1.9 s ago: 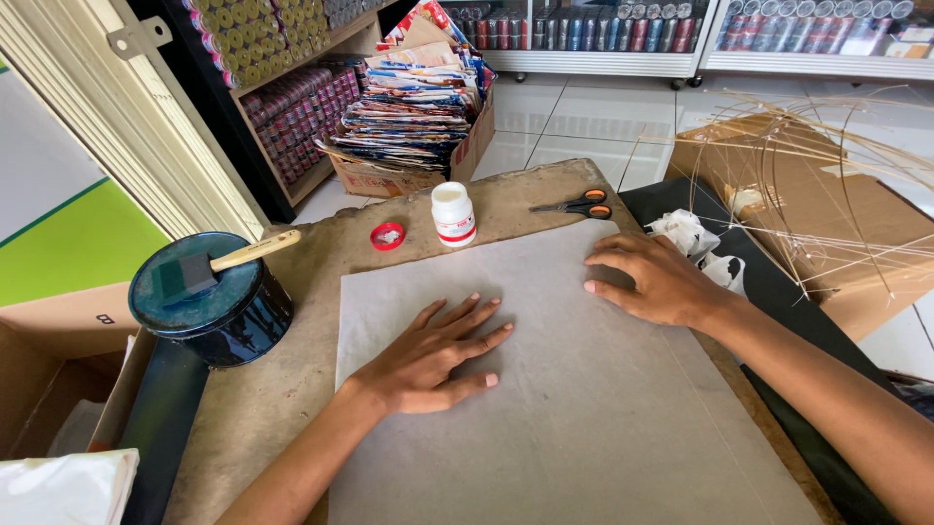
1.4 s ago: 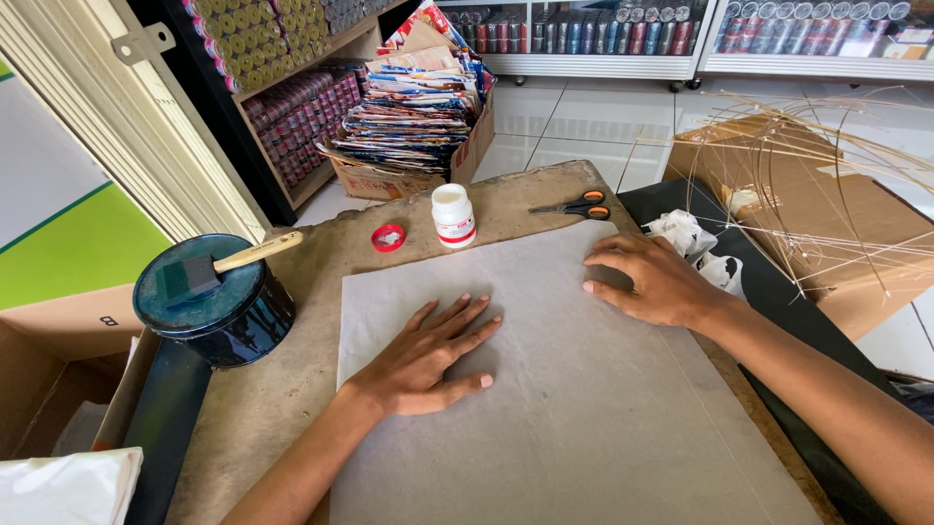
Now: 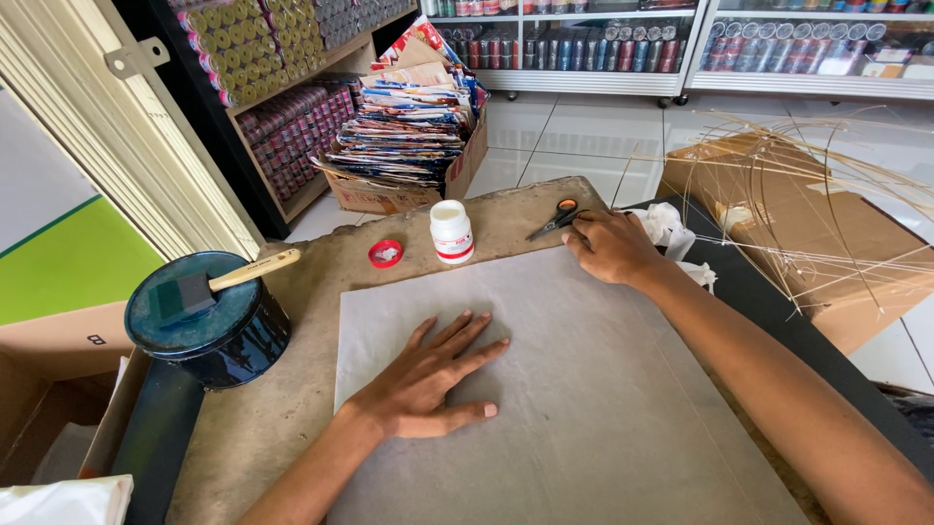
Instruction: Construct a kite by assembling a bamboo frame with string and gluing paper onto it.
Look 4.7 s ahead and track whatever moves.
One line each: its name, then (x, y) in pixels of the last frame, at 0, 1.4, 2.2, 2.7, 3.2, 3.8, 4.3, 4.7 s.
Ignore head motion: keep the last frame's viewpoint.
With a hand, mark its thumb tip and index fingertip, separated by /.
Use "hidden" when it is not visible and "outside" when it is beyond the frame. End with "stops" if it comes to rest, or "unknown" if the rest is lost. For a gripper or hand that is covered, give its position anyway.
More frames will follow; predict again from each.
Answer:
white translucent paper sheet: (540, 397) (539, 392) (538, 405) (533, 410) (511, 409) (456, 450) (438, 465) (421, 461)
left hand: (492, 413)/(508, 343) (493, 412)/(505, 340) (454, 349)/(469, 328) (450, 299)/(460, 297) (416, 273)/(423, 271) (368, 329)/(364, 336) (374, 349)/(367, 368) (380, 362)/(386, 369)
right hand: (566, 235)/(574, 240) (563, 252)/(561, 242) (593, 316)/(583, 311) (629, 273)/(592, 297) (547, 330)/(519, 285) (532, 372)/(507, 335) (517, 369)/(490, 342) (496, 401)/(457, 386)

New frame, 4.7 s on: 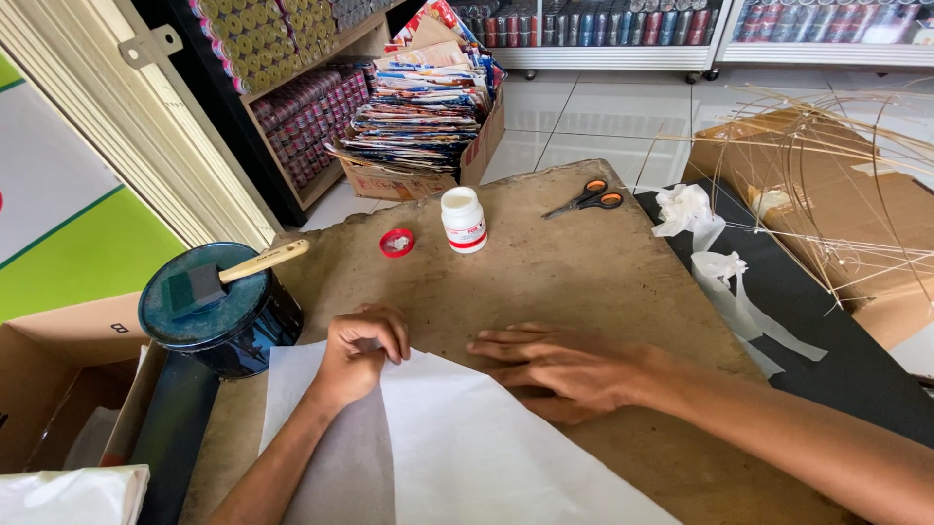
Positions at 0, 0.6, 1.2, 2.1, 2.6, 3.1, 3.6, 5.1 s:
white translucent paper sheet: (430, 459) (433, 447) (451, 432) (502, 396) (509, 388) (517, 388) (538, 384) (568, 397)
left hand: (389, 358)/(395, 365) (415, 323)/(417, 323) (465, 309)/(470, 305) (461, 283)/(462, 278) (450, 280)/(455, 275) (468, 267)/(473, 259) (485, 275)/(478, 249) (550, 408)/(552, 307)
right hand: (506, 403)/(467, 385) (523, 348)/(505, 311) (550, 334)/(528, 296) (613, 263)/(620, 243) (604, 305)/(588, 285) (621, 253)/(618, 238) (627, 242)/(620, 217) (649, 275)/(643, 252)

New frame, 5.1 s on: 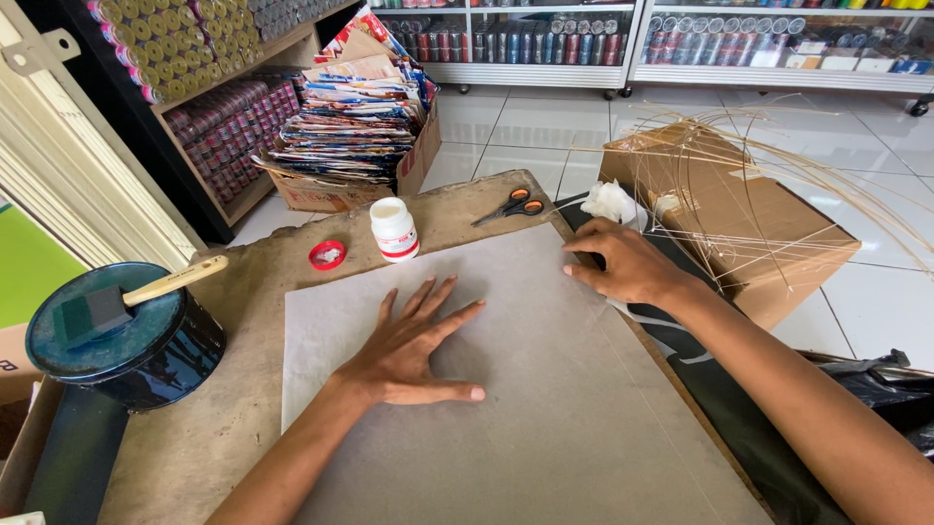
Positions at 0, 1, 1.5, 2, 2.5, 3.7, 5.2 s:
left hand: (484, 401)/(484, 306) (512, 356)/(504, 283) (516, 368)/(506, 282) (516, 366)/(508, 280) (521, 366)/(510, 279) (468, 379)/(456, 297) (468, 382)/(455, 299)
right hand: (571, 271)/(565, 251) (574, 286)/(563, 279) (573, 283)/(567, 277) (575, 281)/(569, 276) (575, 284)/(562, 272) (570, 289)/(557, 279) (546, 292)/(573, 306)

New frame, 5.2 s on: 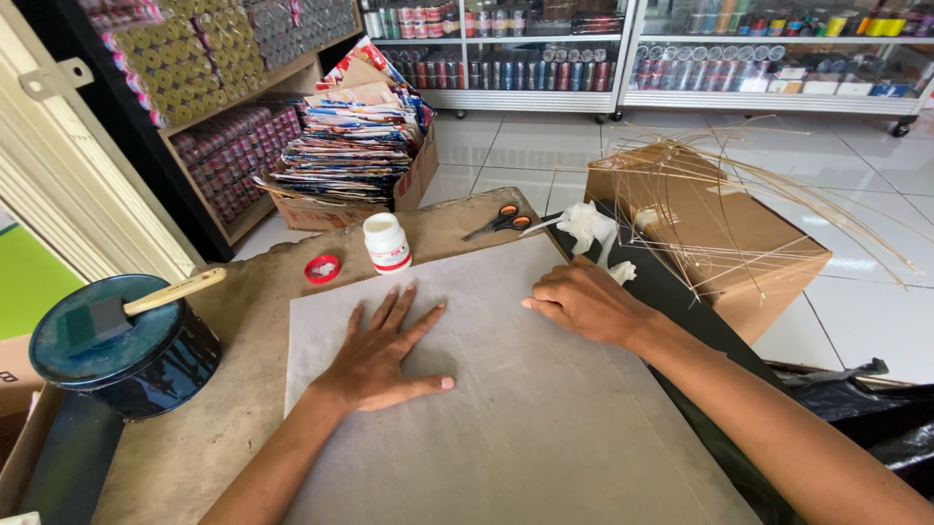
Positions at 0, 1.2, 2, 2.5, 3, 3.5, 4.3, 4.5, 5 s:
white translucent paper sheet: (504, 397) (510, 402) (509, 394) (501, 383) (512, 372) (511, 327) stops
bamboo kite frame with string: hidden hidden hidden hidden hidden hidden (720, 196) (706, 195) (683, 192)
left hand: (456, 386)/(445, 307) (456, 386)/(445, 308) (454, 385)/(444, 308) (446, 365)/(442, 311) (465, 343)/(460, 303) (595, 218)/(596, 215) (657, 178)/(662, 173) (626, 165)/(636, 153) (610, 154)/(613, 150)
right hand: (532, 300)/(559, 313) (535, 307)/(555, 313) (532, 303)/(548, 310) (528, 309)/(539, 313) (540, 301)/(548, 313) (686, 197)/(683, 193) (768, 192)/(757, 187) (777, 186)/(766, 181) (778, 190)/(771, 181)

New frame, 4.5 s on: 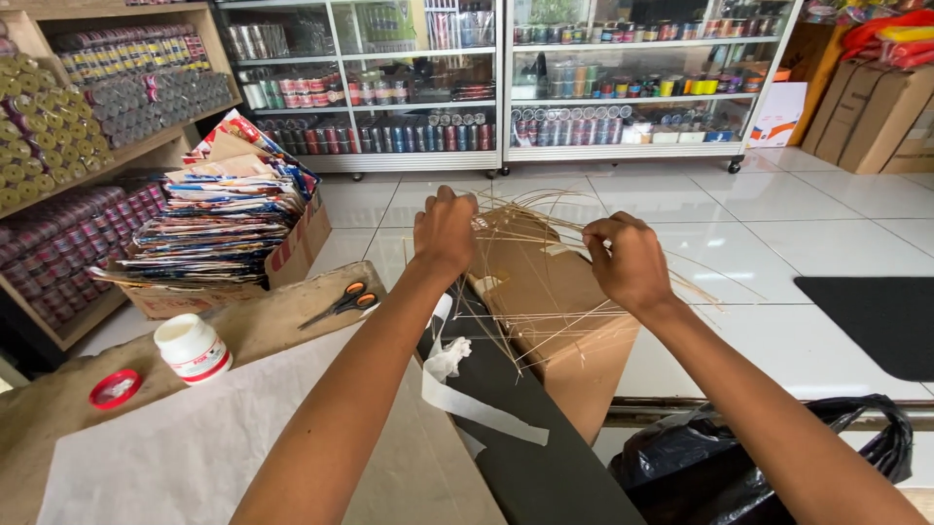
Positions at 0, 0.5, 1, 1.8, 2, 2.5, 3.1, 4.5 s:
bamboo kite frame with string: (537, 255) (518, 253) (466, 257) (259, 408) (241, 431) (208, 444) (212, 459) (153, 488)
left hand: (462, 231)/(471, 217) (444, 221)/(448, 216) (413, 223)/(414, 219) (131, 309)/(143, 305) (128, 334)/(145, 326) (131, 360)/(145, 351) (160, 373)/(172, 365) (126, 389)/(135, 378)
right hand: (593, 243)/(585, 238) (587, 249)/(581, 241) (557, 257)/(546, 246) (239, 442)/(234, 425) (215, 449)/(208, 436) (271, 342)/(260, 330) (286, 347)/(289, 341) (354, 394)/(344, 378)

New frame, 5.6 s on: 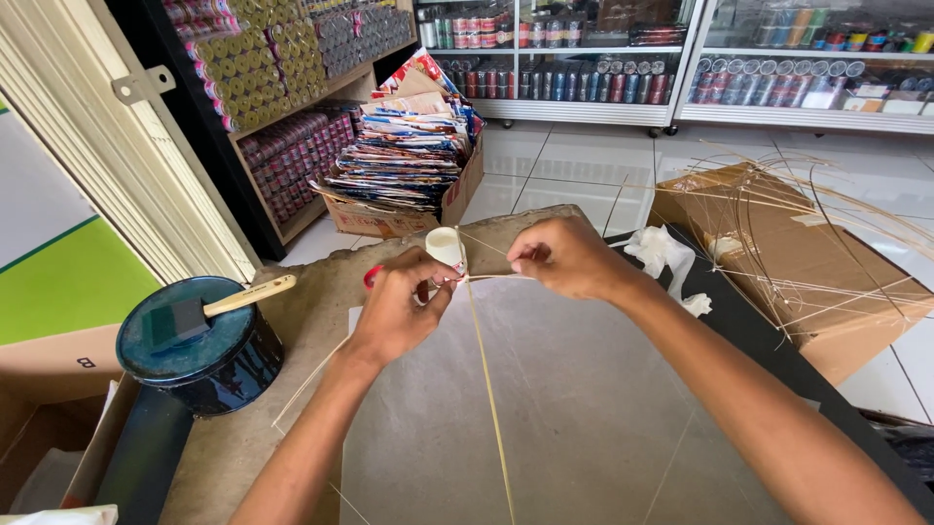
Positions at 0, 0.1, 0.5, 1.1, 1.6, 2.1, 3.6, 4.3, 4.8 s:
bamboo kite frame with string: (486, 367) (488, 366) (493, 368) (500, 370) (500, 371) (497, 373) (519, 373) stops
left hand: (450, 286)/(462, 278) (455, 287)/(465, 282) (457, 295)/(469, 290) (464, 295)/(476, 293) (494, 320)/(477, 291) (490, 319)/(474, 290) (464, 298)/(475, 295) (461, 307)/(473, 298) (467, 306)/(471, 299)
right hand: (515, 267)/(508, 264) (505, 269)/(498, 264) (504, 268)/(496, 261) (493, 287)/(484, 290) (498, 289)/(488, 290) (504, 294)/(493, 291) (538, 294)/(521, 289) stops

